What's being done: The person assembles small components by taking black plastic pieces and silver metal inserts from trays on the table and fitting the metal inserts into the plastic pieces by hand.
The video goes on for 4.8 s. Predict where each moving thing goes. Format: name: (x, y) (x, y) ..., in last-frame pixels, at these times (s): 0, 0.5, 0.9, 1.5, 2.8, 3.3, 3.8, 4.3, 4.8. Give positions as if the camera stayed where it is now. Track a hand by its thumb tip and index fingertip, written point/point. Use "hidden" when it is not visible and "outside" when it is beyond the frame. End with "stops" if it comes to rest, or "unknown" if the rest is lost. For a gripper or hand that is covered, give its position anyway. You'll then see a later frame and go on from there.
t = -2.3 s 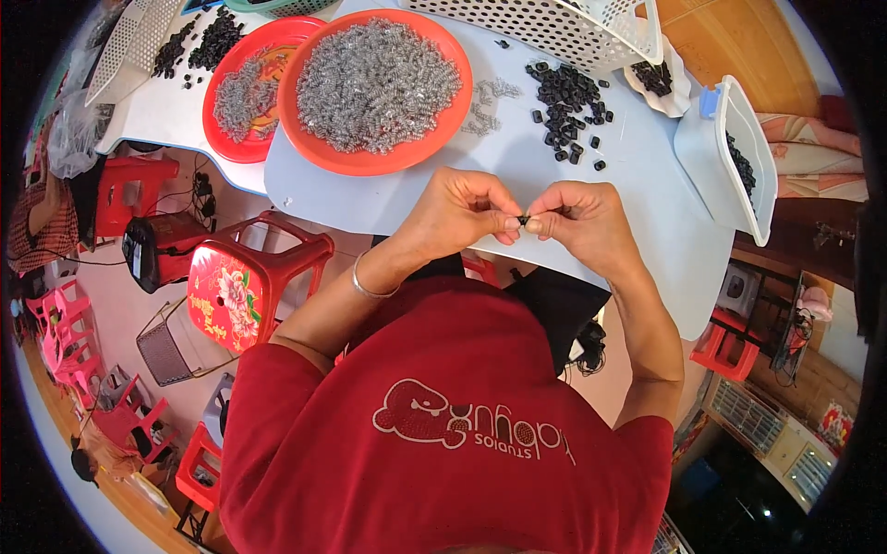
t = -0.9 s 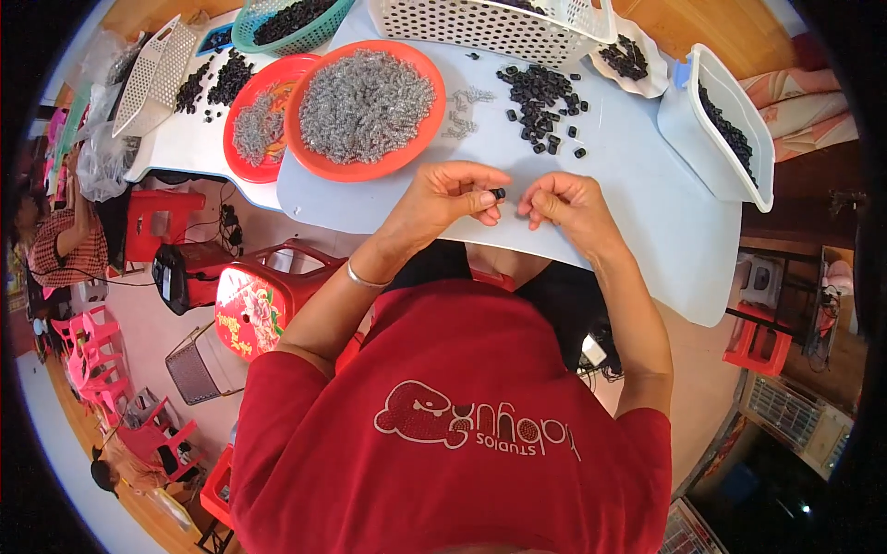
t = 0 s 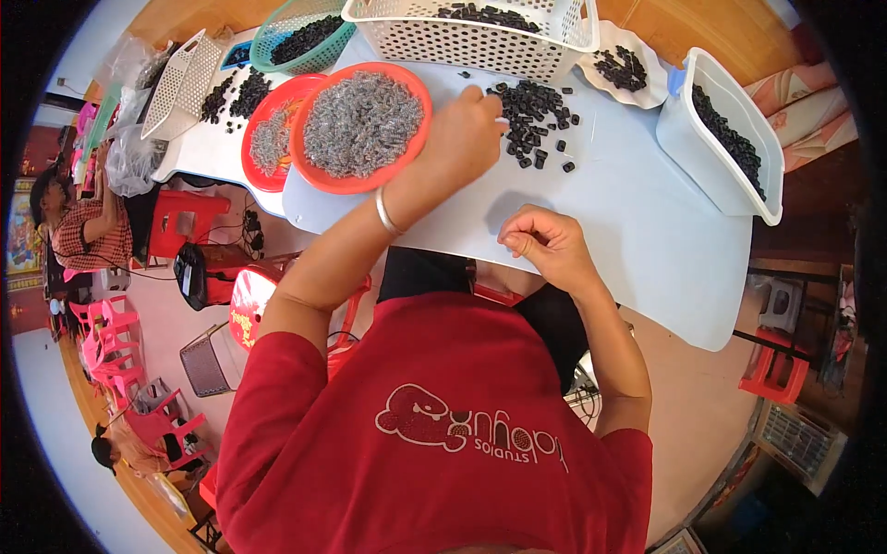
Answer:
black plastic housing: hidden hidden (473, 207) (478, 220) (458, 196) (466, 204) (474, 214) (481, 222) (480, 218)
left hand: (499, 119)/(492, 111) (486, 165)/(485, 158) (466, 211)/(474, 206) (470, 224)/(481, 217) (462, 205)/(456, 177) (466, 212)/(470, 194) (472, 218)/(479, 191) (470, 224)/(487, 200) (476, 221)/(485, 210)
right hand: (506, 238)/(507, 239) (506, 237)/(507, 238) (503, 143)/(503, 137) (447, 161)/(443, 153) (473, 201)/(476, 196) (482, 207)/(489, 204) (484, 214)/(490, 209) (487, 226)/(499, 221) (507, 217)/(515, 214)

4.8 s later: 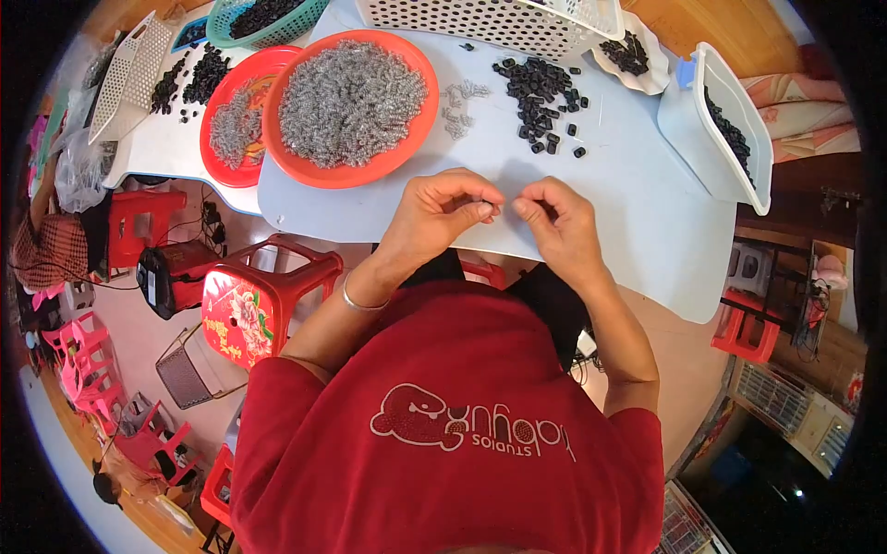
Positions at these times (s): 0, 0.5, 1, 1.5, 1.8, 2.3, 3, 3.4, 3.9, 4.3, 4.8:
black plastic housing: (495, 209) (490, 191) (486, 191) (485, 193) (483, 189) (490, 193) (494, 198) stops
small black plastic plunger: hidden hidden hidden (518, 149) (506, 174) (507, 188) (501, 199) stops
left hand: (490, 212)/(501, 200) (487, 200)/(496, 182) (484, 199)/(495, 182) (480, 195)/(489, 185) (482, 192)/(489, 183) (485, 195)/(488, 187) (487, 200)/(493, 191) (487, 200)/(491, 192) (484, 194)/(488, 186) (486, 200)/(489, 195) unknown
right hand: (519, 205)/(526, 202) (547, 148)/(543, 136) (537, 141)/(542, 136) (525, 155)/(526, 145) (513, 179)/(507, 175) (515, 191)/(510, 183) (507, 199)/(510, 195) stops

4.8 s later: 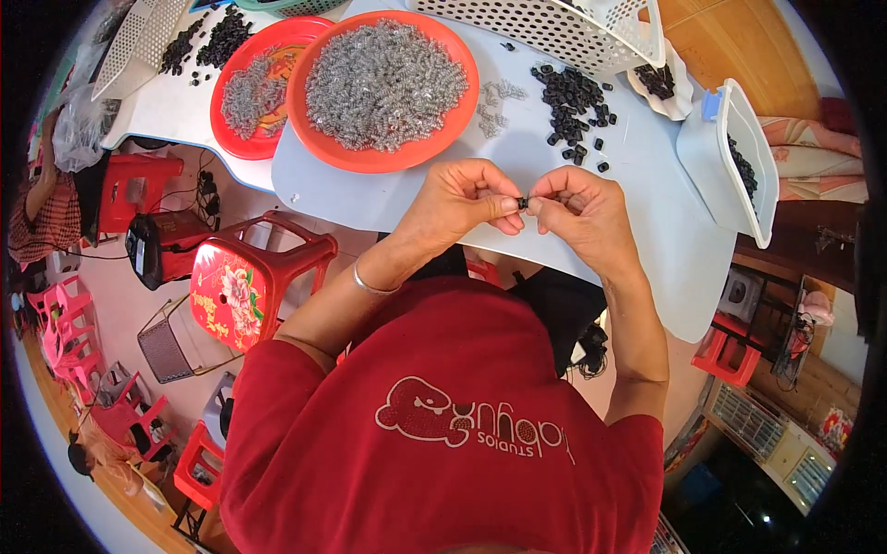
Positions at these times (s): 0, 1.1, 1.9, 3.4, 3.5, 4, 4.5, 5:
silver metal spring: hidden hidden hidden hidden hidden (533, 169) (530, 187) (531, 190)
right hand: (535, 203)/(536, 199) (540, 208)/(542, 205) (554, 223)/(554, 226) (545, 109)/(541, 102) (549, 115)/(541, 109) (541, 170)/(539, 164) (535, 187)/(537, 184) (539, 188)/(543, 185)

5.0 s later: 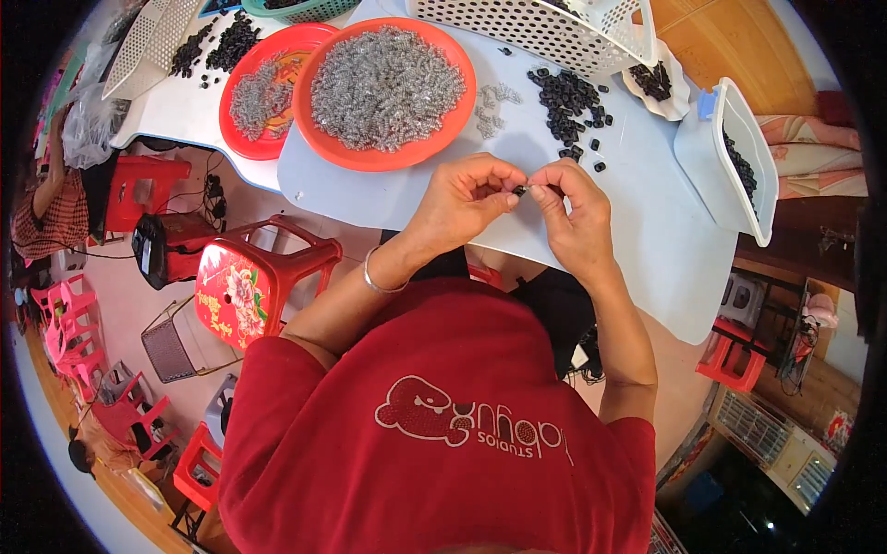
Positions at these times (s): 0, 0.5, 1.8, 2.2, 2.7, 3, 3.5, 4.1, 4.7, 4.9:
black plastic housing: (518, 191) (522, 207) (510, 188) (531, 198) (532, 198) (528, 190) (527, 189) (531, 188) (533, 198) (534, 202)
small black plastic plunger: hidden hidden hidden hidden hidden hidden (552, 152) (541, 185) (537, 199) (537, 203)
left hand: (517, 201)/(521, 177) (519, 215)/(525, 194) (511, 194)/(520, 184) (529, 204)/(538, 194) (529, 202)/(535, 194) (524, 195)/(530, 188) (524, 193)/(531, 182) (526, 195)/(529, 182) (529, 202)/(530, 193) (531, 204)/(530, 199)
right hand: (535, 187)/(539, 184) (537, 206)/(541, 202) (594, 157)/(595, 150) (561, 148)/(558, 132) (570, 126)/(561, 119) (561, 133)/(556, 132) (557, 156)/(555, 147) (546, 190)/(546, 182) (543, 198)/(543, 194) (544, 203)/(544, 199)

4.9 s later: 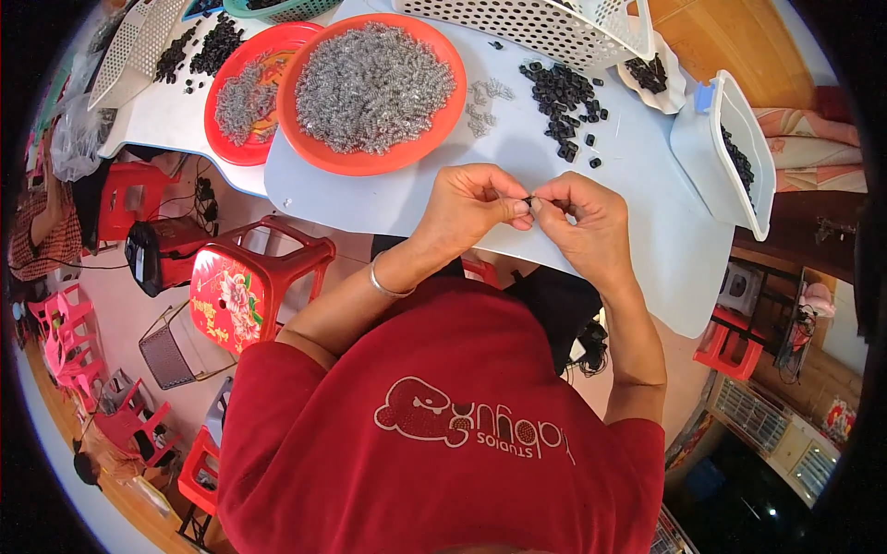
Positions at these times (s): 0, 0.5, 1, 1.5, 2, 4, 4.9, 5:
black plastic housing: (528, 202) (529, 192) (560, 160) (598, 166) (640, 174) hidden hidden hidden
small black plastic plunger: (531, 202) (537, 191) (567, 160) (606, 164) (648, 169) hidden hidden hidden
left hand: (525, 204)/(524, 199) (528, 197)/(536, 180) (556, 165)/(575, 153) outside (634, 182)/(655, 164) (587, 194)/(598, 188) (495, 199)/(503, 186) (498, 201)/(507, 189)
right hand: (539, 203)/(538, 199) (569, 206)/(566, 186) (563, 222)/(558, 213) (563, 225)/(560, 216) (638, 216)/(653, 182) (612, 214)/(612, 209) (573, 215)/(578, 212) (573, 215)/(579, 212)

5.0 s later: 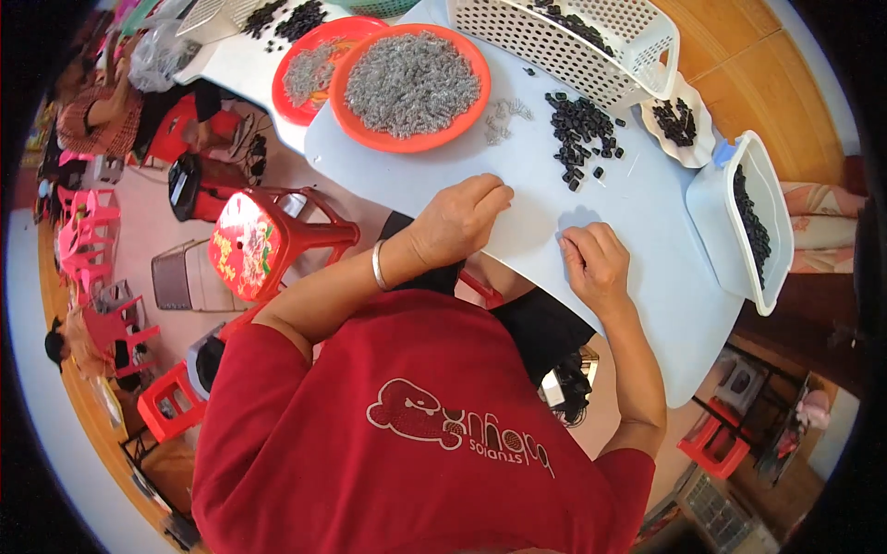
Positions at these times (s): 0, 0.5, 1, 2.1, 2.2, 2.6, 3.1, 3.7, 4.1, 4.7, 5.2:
black plastic housing: hidden hidden hidden (482, 184) (482, 183) (480, 183) (483, 176) (489, 177) (487, 183) (502, 204) (517, 229)
silver metal spring: hidden hidden hidden hidden hidden (532, 163) (529, 168) (527, 164) (502, 183) (508, 204) hidden
left hand: (497, 208)/(506, 198) (497, 216)/(502, 205) (497, 217)/(501, 209) (479, 185)/(495, 177) (478, 185)/(496, 175) (477, 182)/(495, 174) (479, 176)/(496, 167) (483, 174)/(501, 168) (480, 178)/(493, 175) (499, 205)/(507, 194) (513, 229)/(521, 221)
right hand: (569, 241)/(573, 238) (500, 162)/(506, 115) (510, 185)/(499, 142) (523, 159)/(528, 151) (526, 157)/(529, 149) (534, 166)/(538, 157) (532, 172)/(532, 161) (533, 165)/(531, 160) (512, 185)/(512, 181) (510, 207)/(522, 199) (524, 228)/(535, 225)

